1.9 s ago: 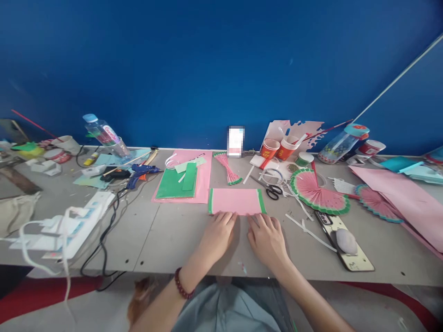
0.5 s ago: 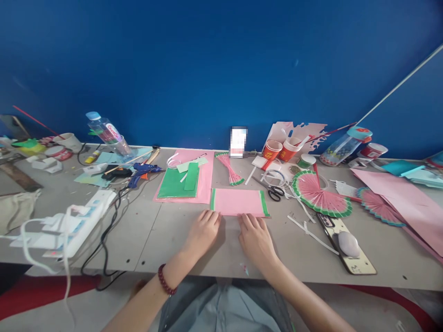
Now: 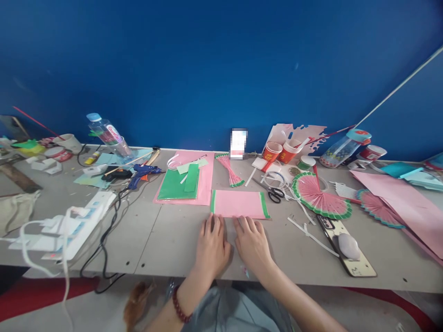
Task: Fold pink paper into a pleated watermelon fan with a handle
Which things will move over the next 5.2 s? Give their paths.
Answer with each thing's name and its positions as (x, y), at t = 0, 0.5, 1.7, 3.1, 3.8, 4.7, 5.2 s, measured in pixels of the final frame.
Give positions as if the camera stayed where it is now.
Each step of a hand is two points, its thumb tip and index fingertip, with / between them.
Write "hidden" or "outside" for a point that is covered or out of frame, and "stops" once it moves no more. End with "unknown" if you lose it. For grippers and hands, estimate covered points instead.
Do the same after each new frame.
pink paper sheet with green edges: (239, 205) (239, 204) (238, 203) (243, 213) (239, 196) (240, 203) (238, 204)
left hand: (222, 238)/(224, 217) (227, 238)/(227, 217) (216, 223)/(223, 217) (235, 190)/(240, 194) (217, 197)/(218, 198) (218, 221)/(223, 217) (216, 216)/(220, 219)
right hand: (239, 234)/(234, 218) (240, 235)/(233, 219) (263, 231)/(258, 219) (240, 184)/(234, 177) (265, 178)/(265, 178) (274, 215)/(265, 213) (266, 216)/(260, 215)

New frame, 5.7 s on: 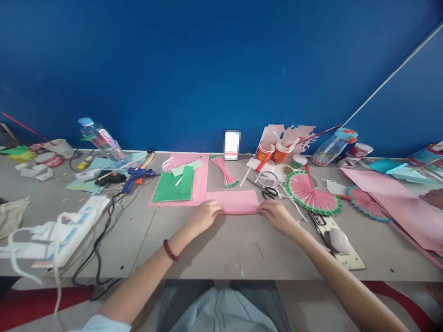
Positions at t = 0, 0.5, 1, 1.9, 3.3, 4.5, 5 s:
left hand: (222, 211)/(225, 212) (224, 211)/(223, 212) (223, 211)/(222, 212) (224, 212)/(221, 214) (209, 211)/(213, 213) (207, 212)/(209, 212) (206, 217)/(212, 219)
right hand: (260, 209)/(256, 212) (260, 207)/(258, 210) (258, 208)/(259, 210) (258, 210)/(260, 212) (259, 211)/(255, 215) (259, 212)/(256, 215) (262, 222)/(256, 217)

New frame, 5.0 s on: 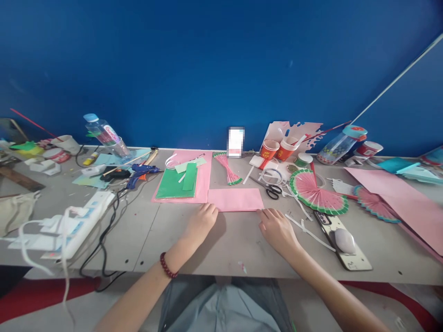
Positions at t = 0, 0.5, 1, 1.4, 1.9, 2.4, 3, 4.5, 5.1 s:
left hand: (209, 214)/(214, 216) (210, 224)/(217, 214) (222, 227)/(221, 211) (224, 227)/(223, 213) (227, 229)/(226, 211) (229, 229)/(228, 212) (232, 229)/(232, 210) (235, 230)/(237, 211) (210, 210)/(214, 201)
right hand: (265, 220)/(259, 214) (264, 223)/(257, 214) (260, 224)/(254, 212) (260, 224)/(254, 212) (257, 227)/(250, 212) (256, 223)/(250, 212) (253, 226)/(246, 211) (251, 227)/(244, 212) (269, 211)/(259, 204)

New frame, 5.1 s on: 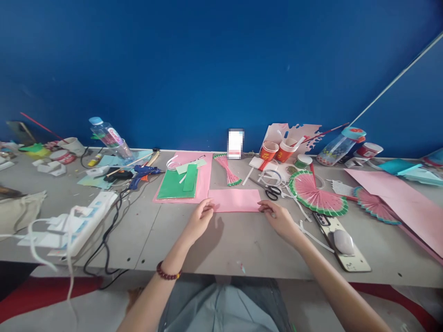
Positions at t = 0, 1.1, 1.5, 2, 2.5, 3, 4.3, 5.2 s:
pink paper sheet with green edges: (235, 201) (235, 199) (232, 193) (238, 192) (242, 196) (239, 204) (234, 200) (234, 199)
left hand: (210, 210)/(213, 201) (210, 206)/(213, 209) (218, 208)/(219, 202) (230, 206)/(230, 206) (217, 203)/(225, 202) (217, 211)/(220, 210) (218, 211)/(223, 211) (236, 211)/(237, 209)
right hand: (268, 212)/(258, 205) (256, 208)/(255, 210) (254, 210)/(250, 212) (240, 217)/(232, 212) (270, 196)/(260, 192) (265, 201)/(261, 203) (259, 207)/(256, 208) (259, 206)/(257, 208)

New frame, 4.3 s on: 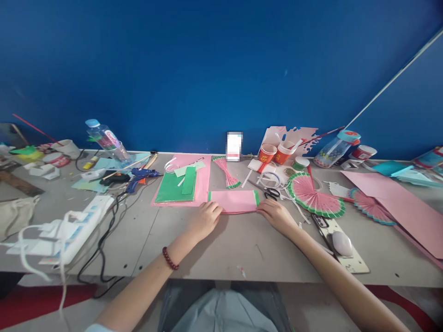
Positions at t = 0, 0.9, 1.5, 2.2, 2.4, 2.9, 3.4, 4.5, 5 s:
left hand: (217, 214)/(222, 213) (236, 214)/(237, 212) (224, 205)/(228, 208) (226, 205)/(226, 207) (226, 206)/(226, 207) (224, 207)/(223, 207) (224, 207)/(223, 208) (213, 207)/(216, 209) (214, 207)/(214, 211)

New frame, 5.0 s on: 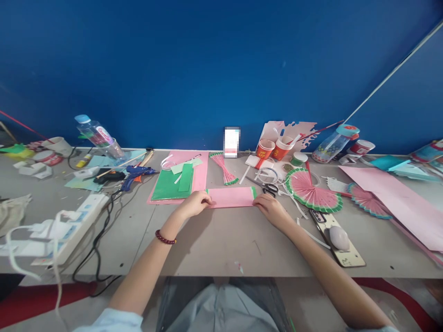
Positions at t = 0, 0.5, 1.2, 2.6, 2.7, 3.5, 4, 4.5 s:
left hand: (211, 205)/(212, 208) (212, 205)/(211, 208) (208, 211)/(212, 213) (222, 226)/(224, 208) (222, 226)/(224, 208) (229, 226)/(229, 207) (229, 225)/(231, 207) (226, 225)/(225, 206)
right hand: (257, 203)/(253, 206) (258, 203)/(253, 206) (260, 209)/(253, 208) (251, 219)/(247, 207) (250, 220)/(247, 207) (246, 221)/(241, 205) (242, 221)/(236, 204) (240, 221)/(236, 204)

